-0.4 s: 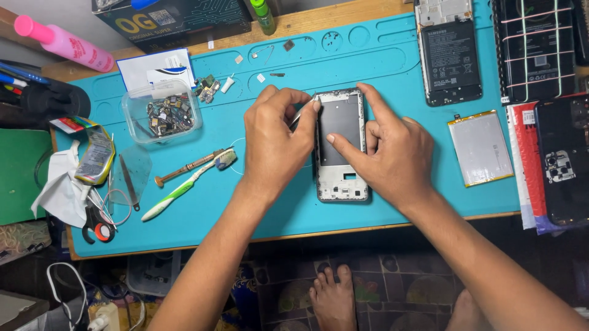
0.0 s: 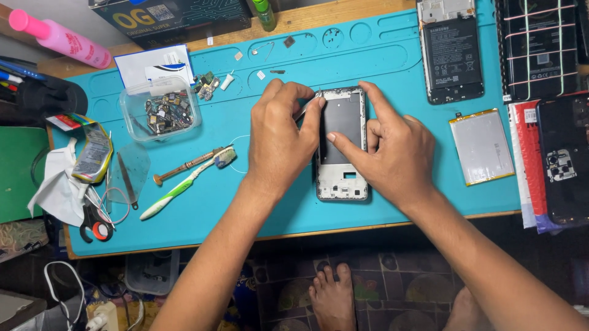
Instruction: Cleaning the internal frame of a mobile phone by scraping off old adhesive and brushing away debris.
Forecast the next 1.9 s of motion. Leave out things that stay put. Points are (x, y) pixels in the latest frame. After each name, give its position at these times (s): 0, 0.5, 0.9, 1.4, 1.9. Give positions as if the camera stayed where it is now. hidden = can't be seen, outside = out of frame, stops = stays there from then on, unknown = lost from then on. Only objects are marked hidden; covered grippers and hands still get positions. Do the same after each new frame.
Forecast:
thin metal scraping tool: (302, 109) (298, 110) (297, 105) (292, 103) (287, 96)

